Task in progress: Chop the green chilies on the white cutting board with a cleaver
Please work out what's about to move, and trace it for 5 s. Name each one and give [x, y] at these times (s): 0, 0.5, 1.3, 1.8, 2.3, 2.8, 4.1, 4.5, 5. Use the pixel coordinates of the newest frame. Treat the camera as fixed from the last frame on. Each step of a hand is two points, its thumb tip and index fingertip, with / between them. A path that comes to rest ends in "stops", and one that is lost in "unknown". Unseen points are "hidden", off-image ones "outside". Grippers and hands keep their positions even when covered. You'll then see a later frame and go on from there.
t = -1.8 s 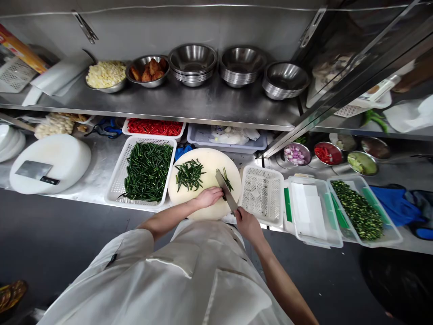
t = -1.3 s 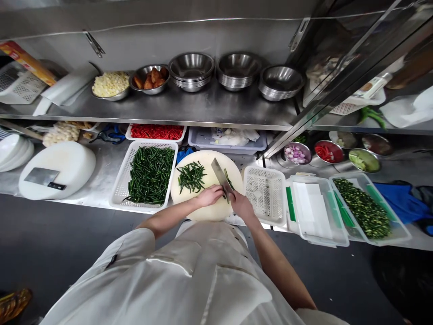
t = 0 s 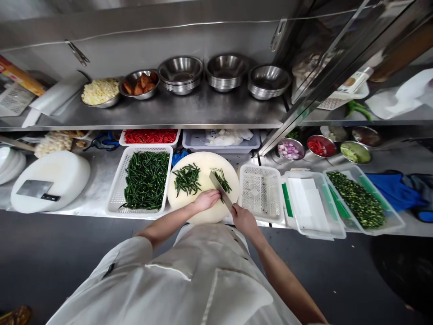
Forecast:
steel cleaver: [222, 192] [214, 172] [225, 192] [224, 191] [223, 191] [217, 175] [223, 197] [223, 192] [216, 172]
green chili: hidden hidden hidden hidden hidden hidden [207, 194] [219, 194] [218, 194]
left hand: [218, 199]/[221, 198] [217, 200]/[219, 200] [203, 188]/[204, 185] [203, 188]/[205, 185] [219, 197]/[222, 197] [210, 192]/[213, 191] [203, 195]/[207, 194] [218, 198]/[220, 199] [215, 195]/[216, 196]
right hand: [233, 208]/[233, 211] [223, 192]/[223, 194] [235, 213]/[235, 215] [234, 210]/[233, 211] [235, 210]/[235, 214] [223, 192]/[222, 195] [234, 214]/[234, 221] [235, 209]/[235, 213] [222, 190]/[221, 194]

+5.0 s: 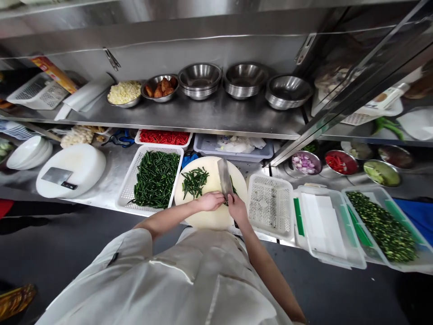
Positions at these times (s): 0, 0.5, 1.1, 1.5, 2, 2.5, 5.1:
steel cleaver: [225, 179] [231, 201] [228, 202] [227, 178] [232, 199] [222, 184] [232, 200]
green chili: hidden hidden hidden hidden [215, 188] [225, 207] hidden
left hand: [222, 201]/[223, 202] [204, 176]/[203, 173] [223, 207]/[226, 207] [221, 201]/[222, 201] [212, 190]/[215, 190] [223, 209]/[225, 209] unknown
right hand: [230, 197]/[228, 201] [240, 221]/[239, 227] [239, 222]/[239, 225] [230, 198]/[228, 201] [240, 220]/[239, 224] [231, 204]/[231, 206] [241, 220]/[240, 225]

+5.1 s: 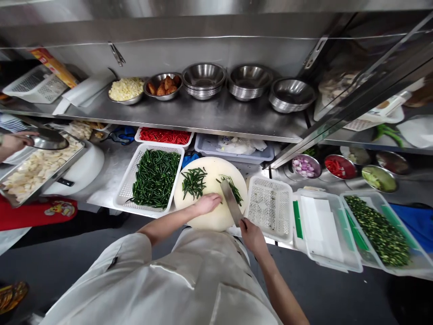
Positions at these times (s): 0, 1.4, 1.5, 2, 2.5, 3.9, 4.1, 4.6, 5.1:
steel cleaver: [231, 201] [228, 205] [230, 208] [223, 196] [228, 198] [226, 203] [229, 208] [222, 204] [226, 208]
green chili: hidden hidden hidden [202, 185] [218, 209] hidden hidden hidden hidden
right hand: [240, 222]/[239, 226] [242, 225]/[241, 229] [242, 224]/[241, 228] [233, 214]/[232, 221] [238, 218]/[237, 223] [237, 221]/[236, 226] [241, 227]/[241, 232] [232, 217]/[232, 222] [240, 226]/[240, 231]

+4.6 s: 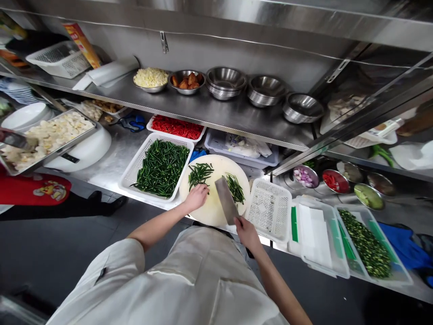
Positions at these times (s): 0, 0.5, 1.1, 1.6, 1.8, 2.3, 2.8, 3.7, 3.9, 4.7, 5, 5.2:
steel cleaver: [226, 200] [229, 204] [232, 202] [233, 184] [228, 203] [230, 205] [226, 204] [230, 200] [229, 205] [226, 203] [229, 204] [225, 192]
green chili: hidden hidden hidden hidden hidden [208, 189] [209, 186] [221, 207] [224, 207] hidden hidden hidden
green chili: hidden hidden hidden hidden hidden hidden hidden hidden hidden [208, 190] [225, 210] [226, 209]
left hand: [209, 196]/[213, 194] [226, 212]/[227, 212] [228, 208]/[229, 209] [219, 199]/[220, 198] [205, 189]/[206, 187] [226, 212]/[228, 212] [206, 193]/[212, 192] [220, 206]/[223, 206] [221, 208]/[224, 208] [207, 191]/[210, 192] [224, 210]/[226, 211] [224, 209]/[225, 210]
right hand: [234, 212]/[233, 218] [241, 221]/[241, 226] [244, 222]/[245, 226] [236, 203]/[235, 208] [239, 219]/[238, 226] [239, 219]/[238, 222] [236, 217]/[235, 226] [240, 222]/[240, 226] [239, 226]/[239, 232] [237, 221]/[237, 228] [240, 222]/[239, 227] [234, 211]/[234, 213]

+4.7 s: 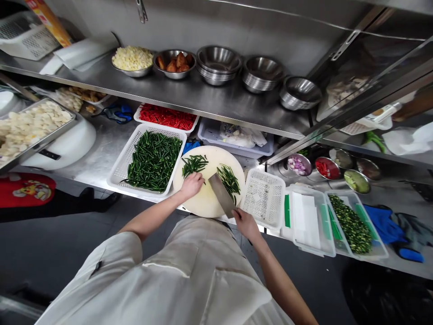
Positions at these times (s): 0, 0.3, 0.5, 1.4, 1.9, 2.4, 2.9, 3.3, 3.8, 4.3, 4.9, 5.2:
steel cleaver: [222, 194] [225, 195] [221, 184] [230, 193] [228, 193] [228, 195] [230, 185] [228, 202] [230, 205] [227, 198] [227, 186] [226, 202]
green chili: [204, 182] [220, 201] [222, 200] hidden hidden hidden hidden hidden hidden hidden hidden hidden
green chili: hidden hidden hidden [214, 187] [215, 188] [220, 198] [219, 195] hidden hidden hidden hidden hidden
green chili: hidden hidden hidden hidden hidden hidden [209, 193] [209, 193] [209, 193] [209, 193] [212, 200] [213, 203]
green chili: hidden hidden hidden [212, 167] [212, 167] [212, 167] [212, 167] [214, 170] [223, 199] [223, 201] [221, 197] hidden
left hand: [203, 183]/[205, 184] [220, 202]/[222, 202] [220, 201]/[221, 201] [216, 200]/[216, 198] [215, 190]/[217, 190] [219, 196]/[220, 198] [211, 184]/[216, 182] [211, 173]/[213, 172] [220, 200]/[223, 201] [220, 201]/[223, 201] [211, 196]/[217, 196] [209, 201]/[214, 200]
right hand: [233, 211]/[233, 218] [235, 212]/[235, 217] [230, 202]/[229, 204] [239, 211]/[238, 216] [238, 212]/[237, 216] [236, 210]/[234, 213] [237, 205]/[235, 211] [239, 221]/[240, 228] [240, 221]/[239, 225] [238, 216]/[237, 221] [233, 206]/[231, 211] [237, 221]/[236, 226]

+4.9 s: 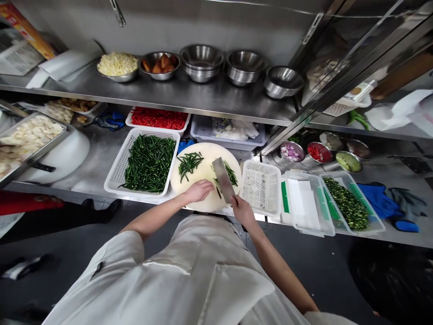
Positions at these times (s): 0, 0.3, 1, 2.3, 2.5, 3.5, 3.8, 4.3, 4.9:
steel cleaver: [223, 180] [224, 196] [221, 179] [216, 199] [220, 194] [218, 197] [221, 192] [216, 182] [223, 196]
green chili: [208, 193] [210, 196] [217, 196] hidden hidden hidden hidden hidden hidden
green chili: hidden hidden hidden [184, 177] [200, 188] hidden hidden hidden hidden
left hand: [209, 191]/[215, 191] [207, 196]/[212, 195] [206, 194]/[210, 192] [182, 182]/[185, 178] [197, 190]/[200, 188] [187, 176]/[192, 174] [212, 199]/[217, 198] [214, 200]/[217, 200] [196, 169]/[198, 167]
right hand: [231, 198]/[230, 204] [236, 212]/[236, 217] [228, 197]/[227, 202] [230, 212]/[233, 220] [231, 208]/[233, 216] [232, 211]/[234, 219] [232, 210]/[233, 215] [225, 199]/[225, 203] [235, 210]/[236, 218]

